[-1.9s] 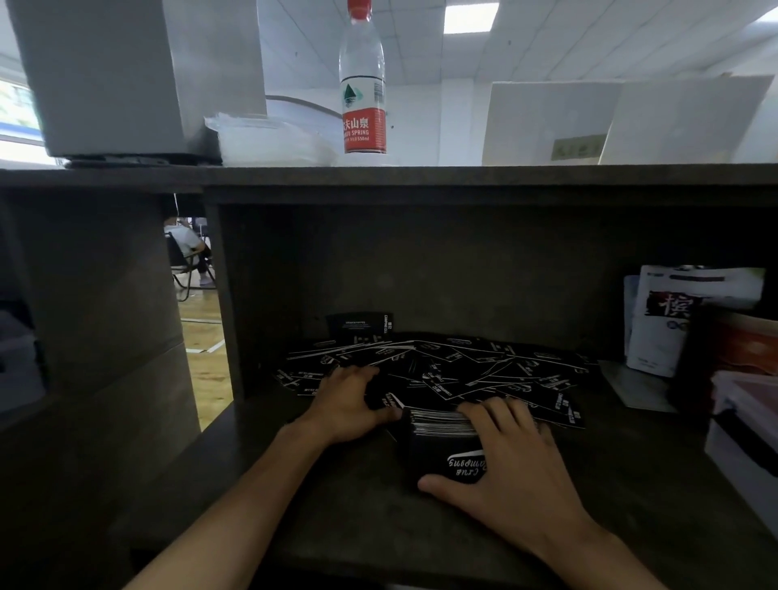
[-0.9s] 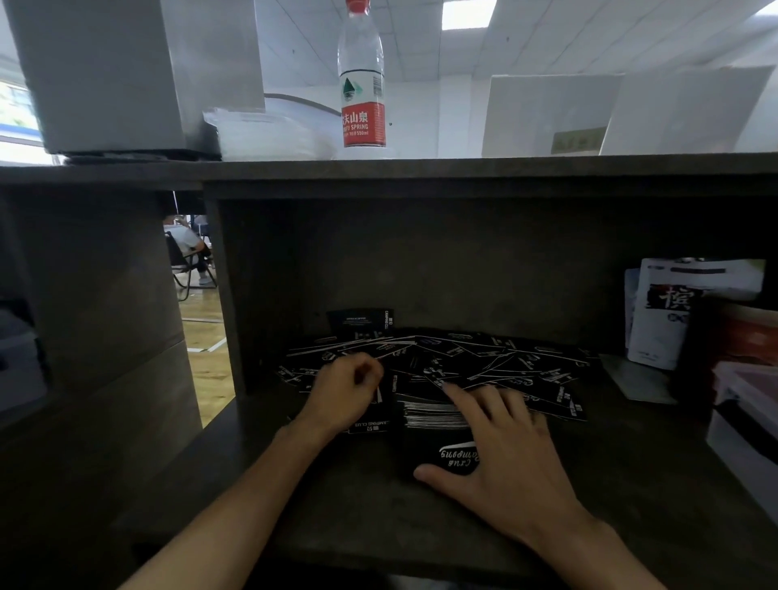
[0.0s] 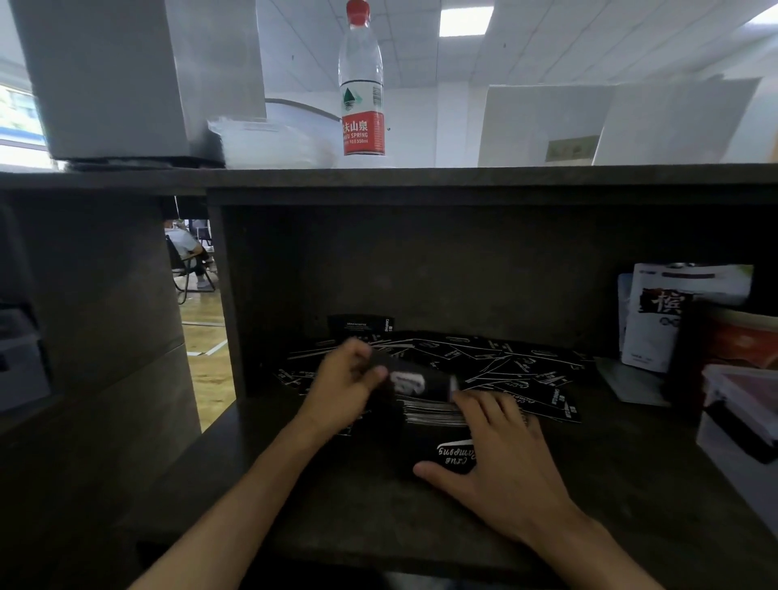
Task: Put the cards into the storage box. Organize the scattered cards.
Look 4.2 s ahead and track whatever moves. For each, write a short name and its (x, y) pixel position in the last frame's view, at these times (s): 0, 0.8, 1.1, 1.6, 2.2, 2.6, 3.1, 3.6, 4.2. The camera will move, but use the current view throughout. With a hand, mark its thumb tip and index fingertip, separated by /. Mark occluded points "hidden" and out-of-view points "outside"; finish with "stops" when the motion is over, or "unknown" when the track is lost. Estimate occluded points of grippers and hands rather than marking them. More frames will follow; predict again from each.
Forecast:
thick stack of black cards: (440, 434) (451, 438) (452, 440) (462, 423) outside outside outside stops
left hand: (380, 368)/(382, 361) (425, 391)/(436, 387) (421, 394)/(437, 384) (438, 368)/(461, 380) outside outside/(762, 411) (653, 461)/(635, 409) (381, 434)/(377, 415) (346, 424)/(351, 406)
right hand: (419, 464)/(448, 386) (431, 468)/(461, 385) (439, 464)/(463, 382) (465, 437)/(484, 398) outside outside (756, 337)/(760, 345) (393, 422)/(396, 428) (403, 442)/(426, 423)

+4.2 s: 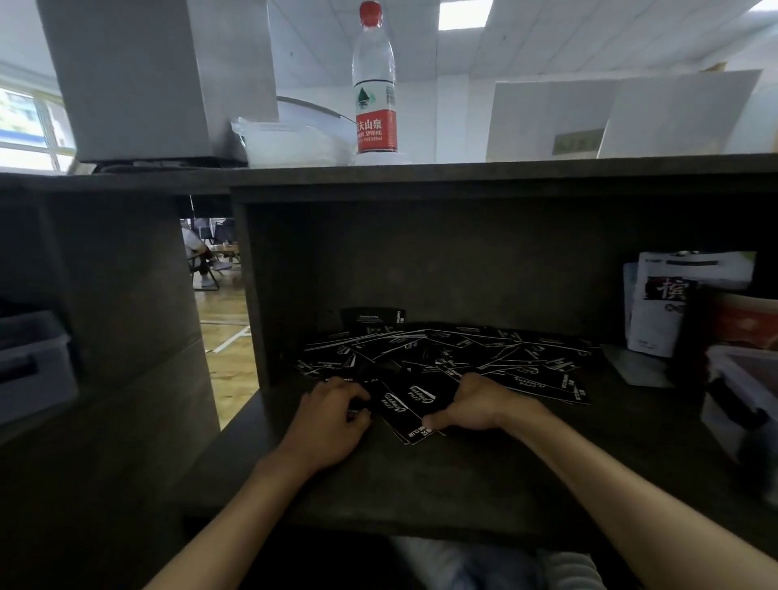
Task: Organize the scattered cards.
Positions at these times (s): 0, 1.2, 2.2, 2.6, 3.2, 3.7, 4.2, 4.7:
stack of black Camping Club cards: (411, 404) (488, 414) (487, 411) (485, 405) (322, 418) (319, 412) (317, 425) (303, 425)
black printed card: hidden (397, 409) (397, 388) hidden hidden hidden hidden hidden
black printed card: hidden hidden hidden hidden hidden (402, 395) (329, 394) hidden
left hand: (367, 409)/(370, 392) (404, 417)/(369, 385) (394, 375)/(387, 367) (437, 370)/(457, 385) (309, 425)/(317, 410) (281, 416)/(294, 409) (284, 417)/(288, 420) (271, 418)/(278, 400)
right hand: (422, 424)/(442, 407) (498, 418)/(518, 420) (497, 416)/(518, 419) (502, 414)/(519, 376) (333, 406)/(337, 405) (409, 410)/(432, 399) (370, 387)/(361, 389) (317, 390)/(310, 404)

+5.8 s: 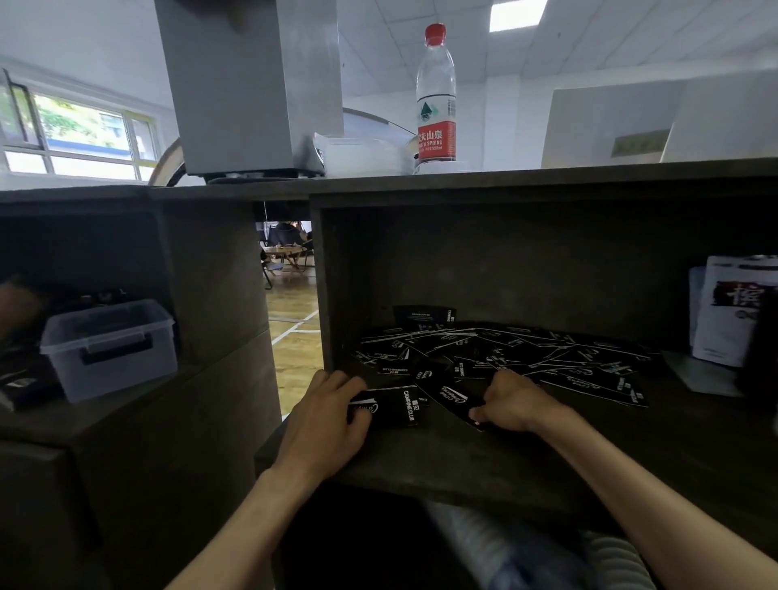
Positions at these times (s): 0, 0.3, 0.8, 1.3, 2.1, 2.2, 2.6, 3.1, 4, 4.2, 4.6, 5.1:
stack of black Camping Club cards: (383, 408) (381, 407) (383, 404) (380, 405) (379, 403) (380, 403) (379, 403) (379, 406) (378, 405) (374, 407) (368, 396) (365, 399)
black printed card: hidden hidden hidden (428, 371) (461, 361) (469, 347) (420, 345) hidden hidden hidden hidden hidden
black printed card: hidden hidden hidden hidden hidden hidden hidden hidden (415, 331) (404, 368) hidden hidden
left hand: (365, 405)/(370, 394) (365, 405)/(372, 393) (369, 404)/(378, 369) (370, 407)/(372, 388) (370, 406)/(371, 384) (370, 405)/(370, 384) (368, 406)/(372, 380) (371, 410)/(372, 380) (370, 410)/(371, 388) (369, 411)/(366, 389) (361, 401)/(365, 376) (359, 402)/(354, 387)
right hand: (465, 413)/(485, 402) (462, 418)/(484, 398) (419, 382)/(395, 386) (411, 390)/(432, 363) (470, 353)/(474, 332) (475, 335)/(476, 301) (432, 369)/(424, 360) (392, 345)/(377, 387) (436, 322)/(432, 329) (416, 386)/(414, 389) (391, 392)/(381, 369) (399, 388)/(393, 388)

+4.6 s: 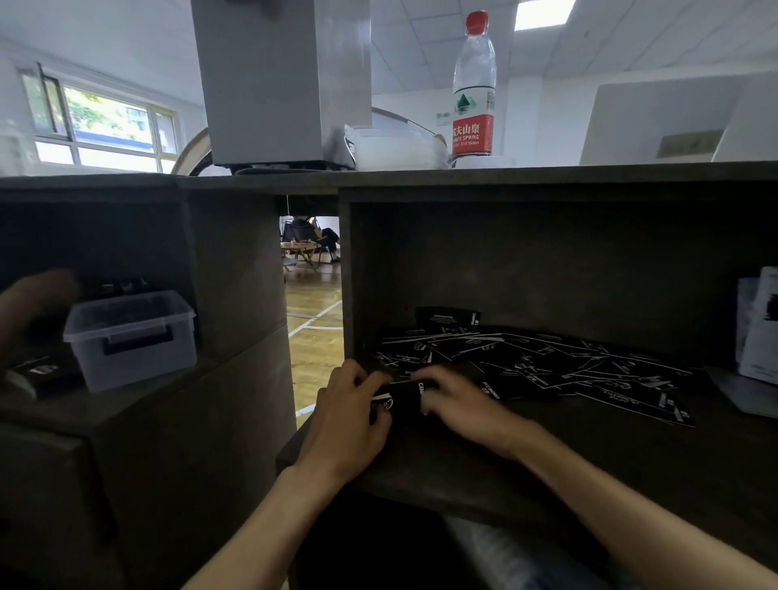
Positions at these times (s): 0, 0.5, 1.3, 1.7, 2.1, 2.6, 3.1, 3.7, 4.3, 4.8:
stack of black Camping Club cards: (394, 401) (391, 404) (391, 404) (393, 405) (399, 408) (401, 406) (423, 428) (457, 420) (462, 417) (469, 416)
black printed card: hidden hidden hidden hidden hidden (497, 392) (516, 424) (540, 429) hidden hidden
left hand: (387, 406)/(391, 380) (385, 408)/(380, 391) (386, 408)/(381, 391) (384, 410)/(381, 391) (389, 411)/(392, 376) (391, 409)/(392, 386) (419, 414)/(410, 407) (451, 421)/(450, 401) (446, 417)/(453, 398) (463, 414)/(472, 387)
right hand: (418, 399)/(407, 373) (424, 394)/(416, 392) (436, 410)/(452, 383) (456, 399)/(451, 378) (457, 381)/(436, 383) (494, 411)/(487, 402) (502, 436)/(540, 418) (528, 453)/(547, 426) (506, 397)/(487, 394) (655, 393)/(681, 417)

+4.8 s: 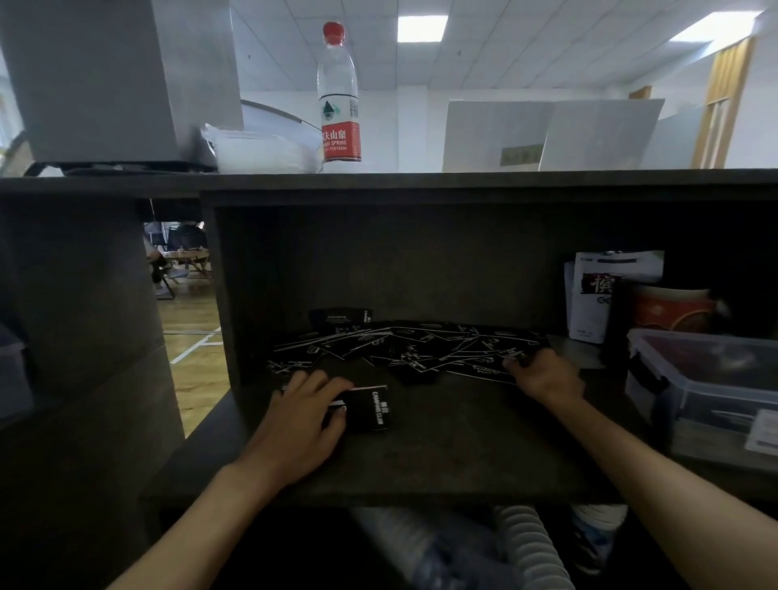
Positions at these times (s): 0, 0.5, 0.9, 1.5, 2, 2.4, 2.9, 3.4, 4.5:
stack of black Camping Club cards: (353, 409) (382, 408) (382, 407) (386, 407) (387, 408) (386, 409) (391, 408) (390, 409) (385, 405)
black printed card: (492, 367) (494, 366) (437, 401) hidden hidden hidden hidden hidden hidden
black printed card: hidden hidden hidden (487, 370) (486, 381) (420, 407) hidden hidden hidden
black printed card: hidden hidden hidden hidden hidden hidden (476, 385) (484, 400) (426, 402)
left hand: (346, 408)/(355, 381) (374, 409)/(378, 389) (375, 404)/(383, 374) (376, 409)/(375, 392) (378, 406)/(376, 391) (375, 405)/(380, 365) (378, 406)/(379, 383) (379, 407)/(379, 385) (376, 406)/(373, 368)
right hand: (507, 363)/(526, 379) (510, 377)/(525, 364) (466, 395)/(466, 385) (511, 378)/(525, 378) (518, 386)/(525, 372) (427, 410)/(419, 403) (472, 396)/(477, 383) (477, 406)/(475, 383) (402, 355)/(386, 360)

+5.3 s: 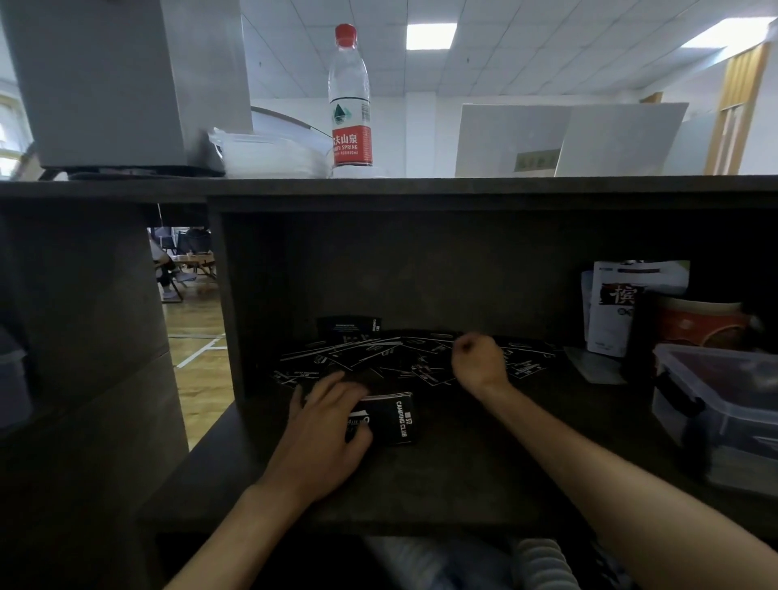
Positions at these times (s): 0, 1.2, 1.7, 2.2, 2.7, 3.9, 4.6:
black printed card: hidden (435, 355) (418, 422) hidden hidden hidden hidden
black printed card: hidden hidden hidden (434, 365) (437, 399) hidden hidden
left hand: (367, 420)/(371, 387) (370, 421)/(371, 391) (370, 419)/(370, 367) (372, 424)/(375, 389) (372, 423)/(368, 393) (374, 425)/(363, 404) (370, 420)/(364, 398)
right hand: (459, 351)/(450, 348) (448, 365)/(456, 363) (401, 389)/(380, 396) (433, 365)/(463, 363) (451, 384)/(441, 382) (411, 377)/(412, 374) (385, 391)/(370, 392)

